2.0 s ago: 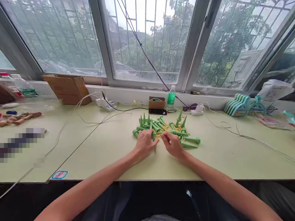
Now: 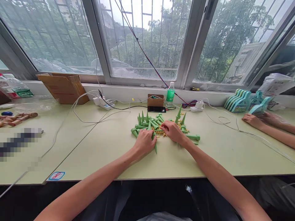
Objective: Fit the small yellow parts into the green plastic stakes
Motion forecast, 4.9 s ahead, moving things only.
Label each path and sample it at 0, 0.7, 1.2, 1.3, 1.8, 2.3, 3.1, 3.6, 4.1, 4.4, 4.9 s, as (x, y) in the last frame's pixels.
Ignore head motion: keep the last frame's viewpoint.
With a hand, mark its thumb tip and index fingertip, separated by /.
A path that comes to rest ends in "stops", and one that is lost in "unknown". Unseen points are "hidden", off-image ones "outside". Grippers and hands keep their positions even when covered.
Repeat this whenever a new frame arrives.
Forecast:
green plastic stake: (155, 143) (154, 141) (154, 141) (154, 141) (154, 142) (155, 143) (152, 137) (152, 136) (152, 136) stops
left hand: (156, 136)/(154, 138) (154, 128)/(156, 130) (154, 128)/(154, 131) (154, 128)/(154, 131) (155, 131)/(155, 130) (155, 135)/(158, 131) (151, 128)/(154, 128) (151, 127)/(154, 127) (152, 128)/(155, 128) (157, 133)/(156, 127) (157, 132)/(156, 128)
right hand: (161, 127)/(162, 129) (158, 131)/(159, 132) (157, 133)/(156, 131) (157, 134)/(155, 131) (160, 127)/(158, 126) (160, 127)/(159, 127) (161, 126)/(159, 127) (159, 128)/(158, 129) stops

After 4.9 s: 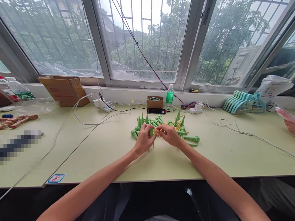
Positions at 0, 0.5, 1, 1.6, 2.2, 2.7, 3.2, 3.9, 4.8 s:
right hand: (157, 131)/(156, 131) (157, 132)/(156, 132) (157, 131)/(158, 134) (157, 132)/(158, 134) (157, 131)/(163, 138) (157, 133)/(157, 133) (158, 130)/(161, 136) (158, 131)/(162, 137) (157, 132)/(158, 136)

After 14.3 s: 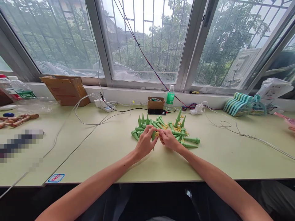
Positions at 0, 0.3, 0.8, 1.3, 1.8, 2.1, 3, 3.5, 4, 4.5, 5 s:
green plastic stake: (153, 137) (153, 137) (153, 137) (154, 137) (155, 133) (156, 131) (161, 130) (161, 128) (160, 128) (160, 132) (168, 127)
left hand: (157, 136)/(158, 132) (157, 136)/(158, 132) (157, 136)/(159, 133) (158, 133)/(155, 130) (152, 127)/(149, 127) (152, 127)/(149, 127) (161, 135)/(155, 128) (159, 135)/(158, 133) (160, 138)/(159, 136) (160, 140)/(160, 138) (159, 141)/(161, 137)
right hand: (158, 129)/(162, 138) (158, 129)/(163, 137) (158, 129)/(164, 137) (159, 128)/(162, 138) (154, 136)/(158, 139) (155, 133)/(158, 137) (165, 124)/(165, 130) (163, 125)/(160, 128) (163, 126)/(160, 129) (160, 127)/(162, 133) (165, 123)/(166, 123)

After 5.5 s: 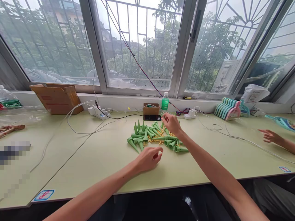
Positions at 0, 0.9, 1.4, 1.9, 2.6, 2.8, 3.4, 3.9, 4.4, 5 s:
green plastic stake: hidden hidden hidden hidden hidden (156, 123) (156, 121) (154, 128) (151, 133) (151, 141)
left hand: (161, 155)/(164, 155) (160, 155)/(164, 155) (161, 155)/(164, 155) (160, 155)/(163, 155) (161, 156)/(163, 156) (161, 156)/(164, 156) (161, 156)/(164, 157) (155, 141)/(155, 144) (148, 134)/(149, 133) (151, 135)/(151, 131)

